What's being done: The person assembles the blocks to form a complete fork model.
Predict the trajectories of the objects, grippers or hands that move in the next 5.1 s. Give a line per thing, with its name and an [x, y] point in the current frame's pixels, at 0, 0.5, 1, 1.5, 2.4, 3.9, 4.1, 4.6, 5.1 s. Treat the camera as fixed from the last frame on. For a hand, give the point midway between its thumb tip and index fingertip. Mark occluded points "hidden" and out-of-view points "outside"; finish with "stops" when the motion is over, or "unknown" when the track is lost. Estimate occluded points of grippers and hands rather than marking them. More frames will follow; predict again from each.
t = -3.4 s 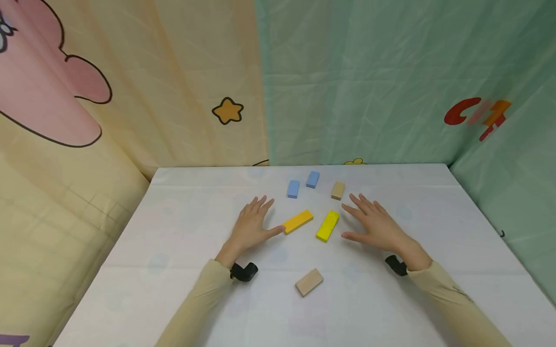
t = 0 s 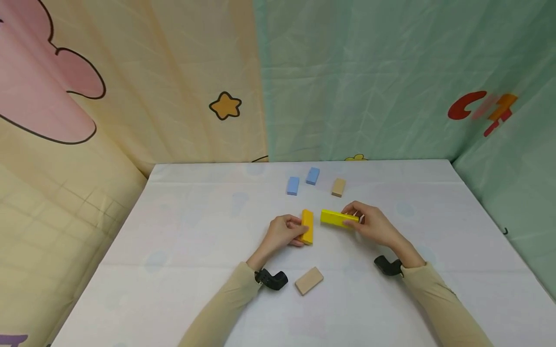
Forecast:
long yellow block: [340, 220] [339, 218] [335, 213] [315, 204] [309, 201] [311, 205] stops
left hand: [304, 227] [306, 227] [311, 239] stops
right hand: [342, 220] [342, 218] [338, 213] [317, 203] [315, 202] [316, 207] stops

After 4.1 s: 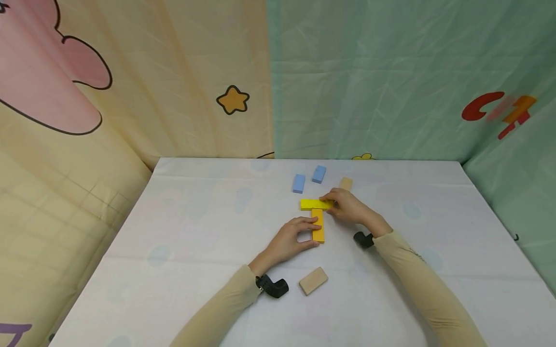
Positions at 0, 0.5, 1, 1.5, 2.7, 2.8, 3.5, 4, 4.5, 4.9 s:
right hand: [322, 206] [322, 206] [322, 207] [323, 207] [323, 206] [322, 206] [323, 206] [325, 206] [328, 227] [324, 265]

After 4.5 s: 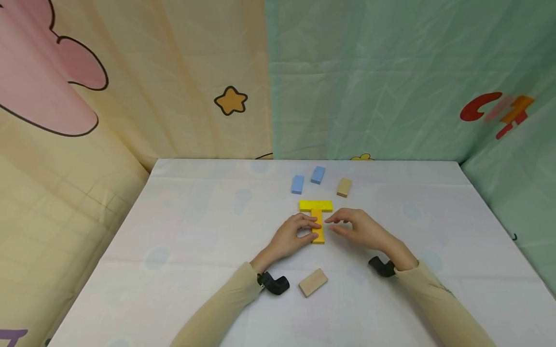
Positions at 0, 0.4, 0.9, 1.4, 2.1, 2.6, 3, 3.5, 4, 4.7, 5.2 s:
plain wooden block: [314, 282] [314, 282] [314, 283] [326, 271] [337, 264] [337, 265] [336, 268] [330, 267] [324, 262] [321, 257] [320, 255]
right hand: [327, 228] [324, 266] [319, 282] [332, 273] [348, 276] [336, 268] [336, 270] [330, 272] [326, 268] [322, 264] [321, 261]

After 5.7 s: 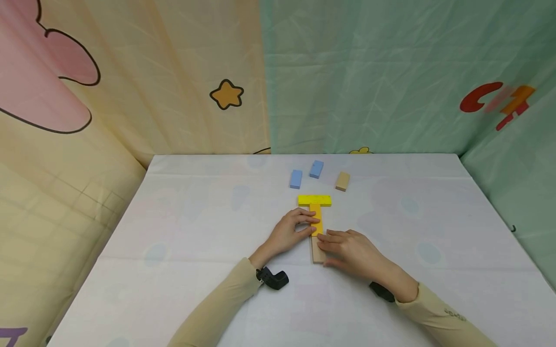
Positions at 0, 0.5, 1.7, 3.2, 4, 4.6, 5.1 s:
plain wooden block: [342, 181] [342, 181] [342, 181] [342, 181] [342, 181] [334, 182] [331, 182]
left hand: [315, 226] [316, 226] [320, 240] stops
right hand: [320, 257] [320, 256] [326, 246] [335, 215] [344, 186] [333, 188] [330, 189]

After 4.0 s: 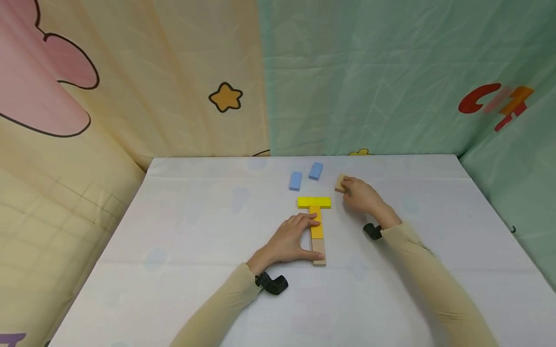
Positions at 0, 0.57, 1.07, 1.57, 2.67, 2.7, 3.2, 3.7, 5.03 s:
plain wooden block: [341, 183] [334, 184] [330, 184] [327, 185] stops
right hand: [343, 188] [333, 190] [329, 190] [326, 193] stops

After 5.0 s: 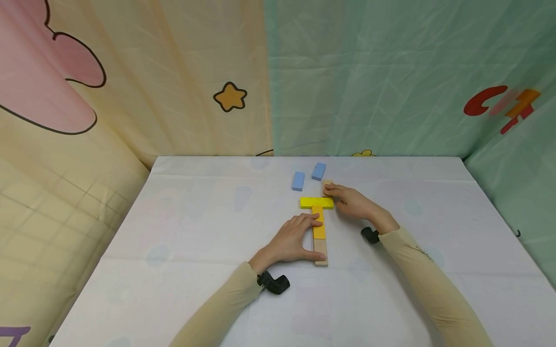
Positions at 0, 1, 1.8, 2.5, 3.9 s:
small blue block: [319, 172] [319, 172] [319, 172] [315, 178] [315, 187]
right hand: [331, 196] [327, 192] [320, 179] [318, 186] [320, 195]

